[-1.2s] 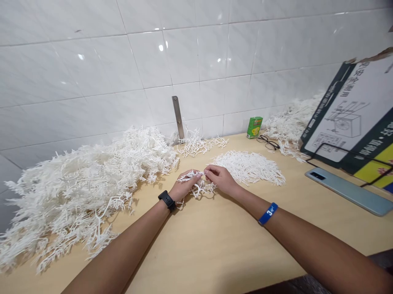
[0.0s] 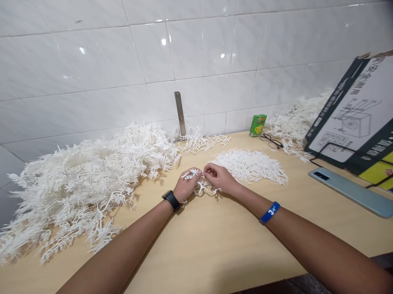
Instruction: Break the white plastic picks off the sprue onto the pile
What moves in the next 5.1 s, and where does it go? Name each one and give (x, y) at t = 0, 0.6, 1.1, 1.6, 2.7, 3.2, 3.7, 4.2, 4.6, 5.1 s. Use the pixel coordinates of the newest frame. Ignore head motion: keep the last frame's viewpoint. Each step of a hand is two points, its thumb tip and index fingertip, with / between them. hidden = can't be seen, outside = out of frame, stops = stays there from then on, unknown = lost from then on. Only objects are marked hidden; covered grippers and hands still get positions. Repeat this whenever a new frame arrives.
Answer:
left hand: (203, 171)/(203, 176) (203, 172)/(203, 174) (203, 172)/(201, 175) (201, 176)/(197, 181) (205, 173)/(202, 175) (206, 173)/(205, 177) (206, 177)/(205, 181) (207, 178)/(206, 179) (206, 179)/(204, 180) (204, 175)/(202, 178)
right hand: (205, 176)/(204, 176) (202, 177)/(204, 177) (201, 176)/(204, 180) (200, 179)/(205, 186) (202, 174)/(205, 175) (203, 174)/(202, 176) (207, 176)/(207, 177) (204, 176)/(208, 180) (205, 180)/(208, 182) (214, 165)/(212, 165)

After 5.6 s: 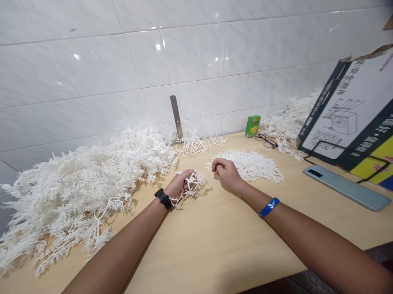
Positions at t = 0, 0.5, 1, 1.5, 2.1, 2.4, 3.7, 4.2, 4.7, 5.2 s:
white branched plastic sprue: (193, 185) (194, 185) (195, 186) (200, 189) stops
left hand: (195, 170)/(194, 179) (195, 170)/(196, 177) (199, 172)/(198, 177) (206, 180)/(204, 177) (205, 179)/(201, 175) (205, 179)/(201, 175) (204, 177)/(201, 179) (205, 178)/(202, 180) stops
right hand: (220, 169)/(214, 169) (209, 182)/(209, 187) (215, 171)/(212, 172) (202, 178)/(200, 178) (204, 176)/(204, 178) (202, 175)/(204, 178) (200, 179)/(203, 182) (203, 181)/(207, 184) (204, 177)/(209, 183) (203, 175)/(209, 181)

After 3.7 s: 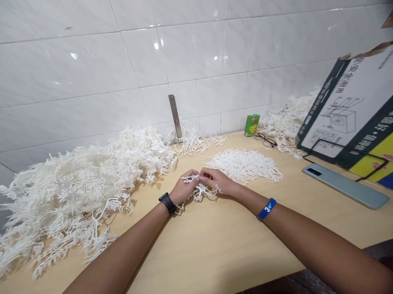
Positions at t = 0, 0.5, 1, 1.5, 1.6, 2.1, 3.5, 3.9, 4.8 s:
white branched plastic sprue: (199, 188) (199, 188) (200, 188) (200, 188) (200, 188) (201, 193) (201, 195) (201, 196) (201, 199)
left hand: (203, 177)/(200, 179) (204, 177)/(201, 180) (204, 178)/(201, 180) (204, 178)/(200, 182) (204, 178)/(200, 182) (204, 181)/(201, 184) (205, 182)/(200, 186) stops
right hand: (199, 179)/(202, 182) (202, 180)/(206, 184) (203, 177)/(208, 183) (202, 174)/(208, 180) (202, 174)/(208, 180) (203, 177)/(207, 182) (203, 183)/(210, 187) (202, 183)/(208, 190) (203, 184)/(207, 191)

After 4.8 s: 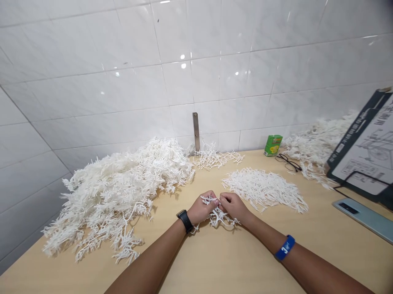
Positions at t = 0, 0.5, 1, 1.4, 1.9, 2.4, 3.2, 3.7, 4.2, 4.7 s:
white branched plastic sprue: (217, 214) (214, 211) (216, 208) (217, 201) (216, 200) (219, 199) (210, 193) (209, 192) (212, 196) (216, 198)
left hand: (221, 199)/(215, 203) (220, 198)/(213, 201) (221, 195)/(214, 199) (223, 186)/(219, 191) (220, 181)/(220, 188) (224, 188)/(224, 188) (210, 176)/(211, 182) (213, 178)/(210, 181) (219, 187)/(215, 187) (220, 194)/(221, 188)
right hand: (220, 199)/(223, 207) (217, 197)/(221, 205) (216, 192)/(222, 198) (216, 188)/(220, 194) (217, 191)/(219, 194) (219, 186)/(222, 191) (224, 186)/(229, 192) (228, 179)/(225, 181) (238, 179)/(231, 178) (219, 191)/(215, 189)

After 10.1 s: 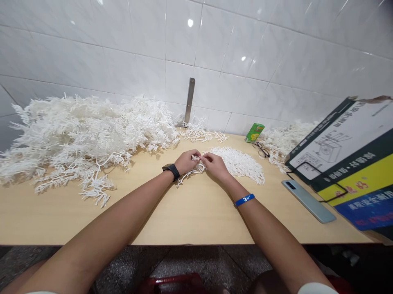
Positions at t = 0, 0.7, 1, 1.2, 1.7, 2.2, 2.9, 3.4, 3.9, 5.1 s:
right hand: (202, 158)/(202, 161) (203, 159)/(201, 163) (204, 158)/(202, 162) (205, 157)/(203, 161) (204, 158)/(201, 161) (214, 153)/(210, 154) (201, 158)/(200, 159) (203, 157)/(200, 160) (208, 157)/(207, 163) (205, 156)/(201, 158)

